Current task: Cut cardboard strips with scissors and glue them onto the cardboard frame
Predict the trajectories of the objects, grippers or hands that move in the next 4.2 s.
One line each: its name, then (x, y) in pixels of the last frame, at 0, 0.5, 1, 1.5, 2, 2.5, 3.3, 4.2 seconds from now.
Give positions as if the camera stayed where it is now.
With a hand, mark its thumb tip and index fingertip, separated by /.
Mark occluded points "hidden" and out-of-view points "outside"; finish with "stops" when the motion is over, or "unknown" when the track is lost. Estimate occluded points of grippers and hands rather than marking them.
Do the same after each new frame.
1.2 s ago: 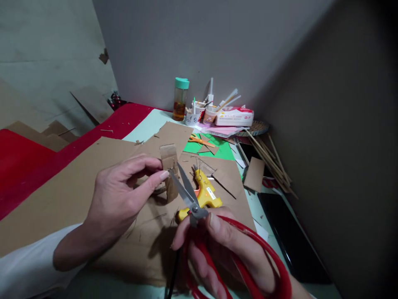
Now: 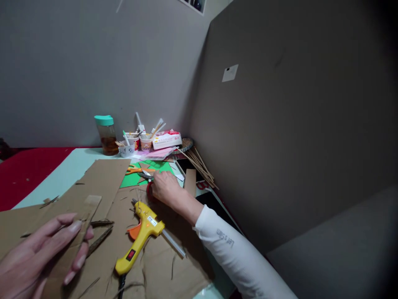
small red-handled scissors: hidden hidden hidden (198, 190) (96, 248) (101, 267) (121, 256) (116, 260)
cardboard strip: (65, 259) (77, 257) (75, 258) (77, 254) (74, 254) (83, 258) (80, 247) (86, 247)
right hand: (152, 188)/(155, 181) (196, 188)/(198, 181) (198, 187)/(200, 181) (204, 188)/(204, 190) (115, 246)/(122, 253) (110, 286)/(108, 265) (128, 282)/(128, 255) (107, 276)/(118, 287)

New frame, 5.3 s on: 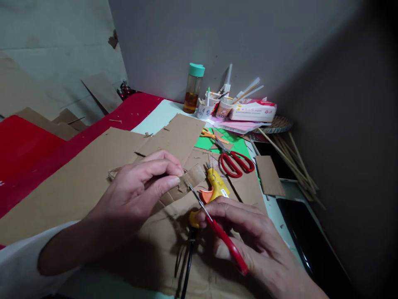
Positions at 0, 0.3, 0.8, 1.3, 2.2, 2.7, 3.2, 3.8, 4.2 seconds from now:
small red-handled scissors: (213, 223) (211, 222) (210, 228) (210, 229) (213, 222) (209, 207) (200, 202) (208, 206) (211, 219)
cardboard strip: (174, 189) (172, 191) (172, 194) (176, 191) (178, 182) (191, 158) (181, 159) (176, 161) (180, 164)
left hand: (179, 174)/(181, 188) (178, 173)/(177, 187) (182, 176)/(181, 187) (181, 173)/(183, 188) (176, 164)/(177, 171) (242, 254)/(219, 189) (219, 227)/(206, 188) (224, 231)/(206, 179) (194, 172)/(193, 174)
right hand: (216, 240)/(200, 217) (208, 233)/(195, 217) (208, 243)/(191, 229) (191, 250)/(199, 233) (198, 228)/(193, 223) (203, 219)/(196, 204) (196, 209)/(188, 188) (201, 212)/(190, 200) (191, 237)/(188, 217)

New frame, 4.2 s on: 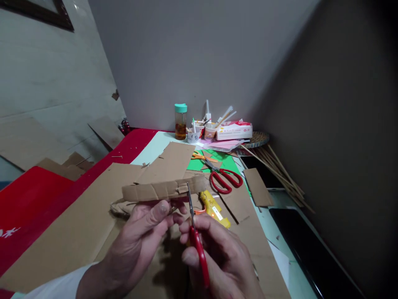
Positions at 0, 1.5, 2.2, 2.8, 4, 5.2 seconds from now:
small red-handled scissors: (195, 233) (197, 248) (199, 251) (202, 245) (199, 243) (194, 244)
cardboard strip: (163, 190) (156, 175) (170, 184) (169, 181) (162, 192) (163, 199)
left hand: (171, 195)/(176, 196) (168, 186)/(169, 180) (174, 193)/(169, 197) (171, 194)/(178, 190) (171, 196)/(172, 193) (168, 206)/(172, 205)
right hand: (177, 251)/(176, 235) (196, 266)/(177, 264) (190, 261)/(184, 276) (208, 252)/(184, 273) (198, 256)/(182, 257) (183, 260)/(179, 253)

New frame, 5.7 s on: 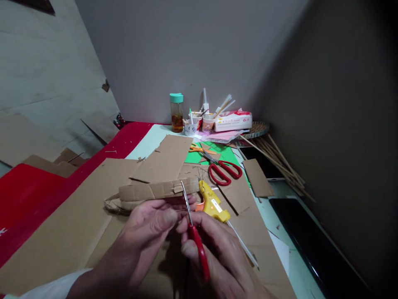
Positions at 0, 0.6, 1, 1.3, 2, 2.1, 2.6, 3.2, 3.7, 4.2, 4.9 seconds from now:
small red-handled scissors: (193, 231) (190, 235) (191, 232) (193, 225) (193, 238) (194, 238) (192, 241) (201, 244) (199, 247) (192, 230) (198, 218)
cardboard strip: (159, 190) (158, 192) (198, 174) (186, 180) (148, 197) (148, 197) (151, 199) (140, 191) (140, 191) (151, 190) (155, 191)
left hand: (184, 208)/(189, 199) (199, 257)/(203, 208) (200, 248)/(204, 206) unknown
right hand: (181, 240)/(179, 243) (182, 245)/(174, 242) (185, 241)/(175, 237) (195, 234)/(185, 237) (185, 252)/(177, 255) (186, 256)/(177, 257) (180, 252)/(179, 264) (190, 261)/(186, 259) (191, 276)/(187, 263) (200, 234)/(190, 210) (203, 227)/(195, 203)

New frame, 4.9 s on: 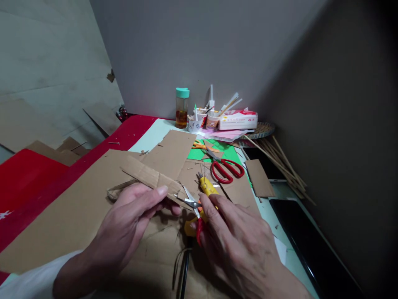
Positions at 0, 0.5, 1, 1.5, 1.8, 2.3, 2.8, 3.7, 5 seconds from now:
small red-handled scissors: (200, 213) (201, 229) (209, 227) (201, 215) (201, 216) (201, 214) (198, 213) hidden (202, 221)
cardboard strip: (160, 183) (160, 183) (165, 183) (165, 183) (162, 186) (165, 188) (163, 191) (172, 192) (178, 191)
left hand: (168, 182)/(167, 200) (176, 189)/(175, 197) (179, 193)/(171, 201) (181, 194)/(175, 200) (176, 194)/(179, 196) (175, 193)/(176, 199) (180, 200)/(177, 204) (185, 197)/(179, 205) (199, 205)/(197, 196)
right hand: (205, 221)/(198, 198) (206, 241)/(201, 249) (199, 232)/(213, 261) (207, 224)/(197, 207) (207, 223)/(196, 202) (211, 220)/(198, 203) (214, 216)/(196, 203) unknown

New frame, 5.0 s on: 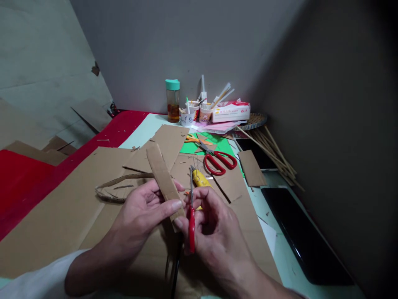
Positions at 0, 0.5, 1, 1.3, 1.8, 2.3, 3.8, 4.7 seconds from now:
small red-handled scissors: (192, 213) (197, 207) (188, 230) (188, 230) (189, 221) (189, 221) (187, 228) (187, 227)
cardboard strip: (166, 184) (170, 181) (162, 166) (163, 163) (176, 158) (173, 160) (141, 180) (148, 182)
left hand: (187, 197)/(187, 188) (181, 189)/(187, 184) (164, 174)/(158, 184) (165, 174)/(160, 185) (171, 186)/(173, 183) (172, 187)/(170, 182) (163, 177)/(160, 179) (159, 175)/(169, 182)
right hand: (167, 224)/(186, 205) (170, 216)/(190, 200) (172, 259)/(172, 239) (174, 252)/(170, 241) (184, 230)/(173, 228) (184, 230)/(172, 229) (181, 240)/(170, 235) (174, 243)/(169, 238)

